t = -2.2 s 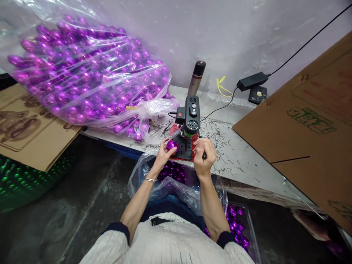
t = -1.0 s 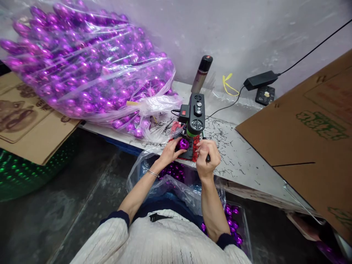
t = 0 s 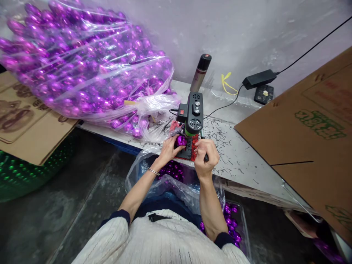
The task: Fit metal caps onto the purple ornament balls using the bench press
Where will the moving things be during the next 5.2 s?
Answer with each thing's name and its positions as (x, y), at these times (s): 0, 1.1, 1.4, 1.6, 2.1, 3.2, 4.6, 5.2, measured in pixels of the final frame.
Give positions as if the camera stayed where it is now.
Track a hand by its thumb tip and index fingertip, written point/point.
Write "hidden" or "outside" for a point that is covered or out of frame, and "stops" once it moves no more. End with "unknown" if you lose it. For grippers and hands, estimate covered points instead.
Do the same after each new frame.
purple ornament ball: (181, 141) (184, 144) (184, 144) (184, 143) (184, 143) (164, 181) stops
purple ornament ball: hidden hidden hidden hidden hidden (151, 122) (182, 143) (183, 143)
black bench press lever: (206, 157) (200, 162) (199, 163) (199, 162) (201, 161) (202, 159) (209, 154) (207, 157)
left hand: (185, 147)/(180, 135) (187, 149)/(182, 137) (186, 149)/(182, 137) (186, 148)/(182, 137) (187, 148)/(182, 137) (158, 122)/(154, 116) (186, 149)/(180, 137) (187, 149)/(183, 136)
right hand: (201, 145)/(194, 151) (195, 154)/(190, 156) (195, 155)/(191, 157) (197, 155)/(191, 158) (200, 150)/(193, 156) (199, 147)/(192, 154) (205, 141)/(197, 148) (202, 145)/(195, 151)

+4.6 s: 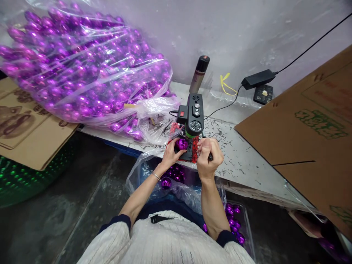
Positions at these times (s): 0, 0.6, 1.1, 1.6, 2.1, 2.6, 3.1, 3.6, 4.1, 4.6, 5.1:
purple ornament ball: hidden hidden hidden hidden hidden hidden hidden hidden (165, 139) (179, 146) (180, 145)
black bench press lever: (210, 156) (208, 160) (201, 164) (200, 165) (200, 165) (211, 157) (204, 162) stops
left hand: (186, 151)/(180, 139) (188, 151)/(184, 137) (188, 151)/(184, 138) (188, 152)/(184, 138) (188, 151)/(184, 139) (187, 152)/(183, 139) (172, 150)/(176, 144) (151, 122)/(151, 121) (162, 132)/(168, 134) (184, 151)/(180, 139) (184, 151)/(180, 140)
right hand: (205, 143)/(197, 151) (203, 147)/(195, 153) (196, 155)/(191, 158) (197, 157)/(191, 159) (198, 157)/(192, 159) (205, 146)/(197, 154) (200, 150)/(194, 156) stops

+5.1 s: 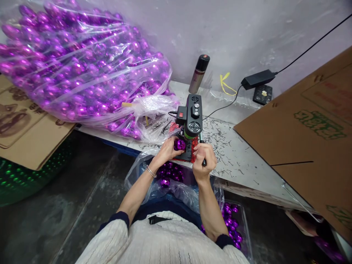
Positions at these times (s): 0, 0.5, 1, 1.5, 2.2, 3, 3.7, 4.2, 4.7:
purple ornament ball: (179, 145) (178, 141) (181, 143) (184, 143) (183, 143) (168, 180) hidden hidden hidden
purple ornament ball: hidden hidden hidden hidden hidden hidden (163, 120) (170, 142) (172, 143)
left hand: (183, 151)/(180, 140) (181, 148)/(175, 136) (183, 150)/(180, 138) (187, 151)/(183, 138) (187, 151)/(183, 138) (175, 152)/(172, 138) (168, 120)/(167, 117) (171, 141)/(170, 134) (177, 144)/(172, 138)
right hand: (200, 150)/(193, 156) (200, 150)/(194, 156) (200, 149)/(194, 155) (200, 151)/(193, 156) (197, 157)/(191, 159) (201, 150)/(194, 157) (200, 150)/(193, 157) (204, 144)/(196, 153) (203, 146)/(196, 154)

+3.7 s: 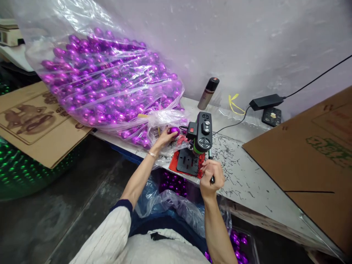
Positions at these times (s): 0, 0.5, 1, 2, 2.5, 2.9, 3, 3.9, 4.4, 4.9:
purple ornament ball: (174, 132) (180, 155) (181, 155) (192, 157) (192, 157) (191, 157) (191, 157) (173, 192) hidden hidden
purple ornament ball: hidden hidden hidden hidden hidden hidden hidden hidden (175, 131) (176, 155)
black bench press lever: (212, 178) (218, 174) (216, 176) (215, 177) (208, 181) (208, 181) (207, 181) (214, 178) stops
left hand: (177, 133)/(176, 129) (179, 153)/(178, 145) (184, 156)/(179, 150) (194, 162)/(190, 149) (193, 163)/(189, 151) (194, 163)/(190, 152) (194, 163)/(190, 152) (175, 132)/(175, 131) (179, 129)/(179, 128) (175, 153)/(175, 145)
right hand: (209, 166)/(202, 172) (213, 160)/(205, 168) (213, 162)/(205, 169) (211, 164)/(204, 169) (204, 171)/(198, 173) (205, 173)/(199, 174) (205, 173)/(199, 174) (210, 165)/(203, 172) stops

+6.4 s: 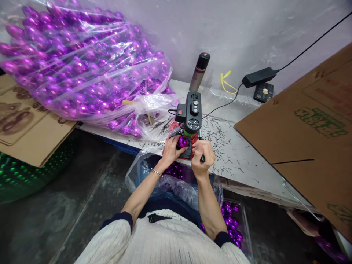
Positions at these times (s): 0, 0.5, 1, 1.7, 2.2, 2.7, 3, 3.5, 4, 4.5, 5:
purple ornament ball: (183, 142) (182, 141) (182, 141) (179, 143) (159, 183) hidden hidden hidden hidden hidden hidden
purple ornament ball: hidden hidden hidden hidden hidden (159, 115) (164, 132) (167, 131) (178, 142) (183, 142) (183, 143)
black bench press lever: (202, 158) (199, 161) (197, 162) (209, 152) (202, 157) (202, 158) (202, 158) (202, 157) (209, 151) (206, 155) (199, 161)
left hand: (188, 148)/(183, 138) (189, 148)/(184, 137) (188, 148)/(183, 137) (187, 151)/(182, 138) (161, 116)/(160, 113) (163, 114)/(161, 112) (164, 140)/(168, 126) (172, 132)/(169, 128) (183, 145)/(177, 138) (187, 148)/(181, 136) (186, 148)/(182, 136)
right hand: (198, 147)/(192, 152) (195, 151)/(190, 154) (195, 154)/(190, 156) (204, 141)/(196, 149) (199, 145)/(193, 153) (198, 146)/(192, 153) (198, 146)/(191, 153) (198, 146)/(192, 153) (204, 137)/(196, 147) (203, 141)/(195, 150) (195, 152)/(189, 155)

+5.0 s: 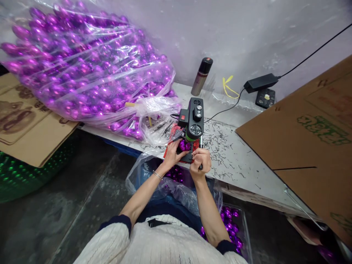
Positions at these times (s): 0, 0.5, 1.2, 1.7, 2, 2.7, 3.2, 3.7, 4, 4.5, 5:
purple ornament ball: (185, 146) (185, 146) (184, 154) (165, 182) stops
purple ornament ball: hidden hidden hidden hidden (162, 124) (168, 145) (166, 142) (170, 140) (180, 144) (185, 145) (185, 145)
black bench press lever: (201, 166) (200, 166) (207, 162) (205, 163) (205, 163) (205, 163) (206, 164) (210, 161) (209, 162) (209, 162) (201, 166)
left hand: (187, 151)/(183, 139) (187, 151)/(184, 140) (179, 149)/(172, 135) (160, 117)/(161, 118) (163, 117)/(164, 122) (170, 142)/(168, 140) (170, 143)/(167, 137) (170, 139)/(167, 134) (182, 148)/(178, 139) (187, 151)/(183, 139) (188, 151)/(184, 140)
right hand: (197, 157)/(191, 160) (198, 159)/(192, 161) (204, 148)/(196, 156) (201, 151)/(194, 158) (201, 151)/(194, 157) (201, 152)/(194, 157) (201, 152)/(195, 158) (205, 148)/(197, 155) (204, 149)/(196, 155) (204, 149)/(196, 155) (197, 157)/(192, 160)

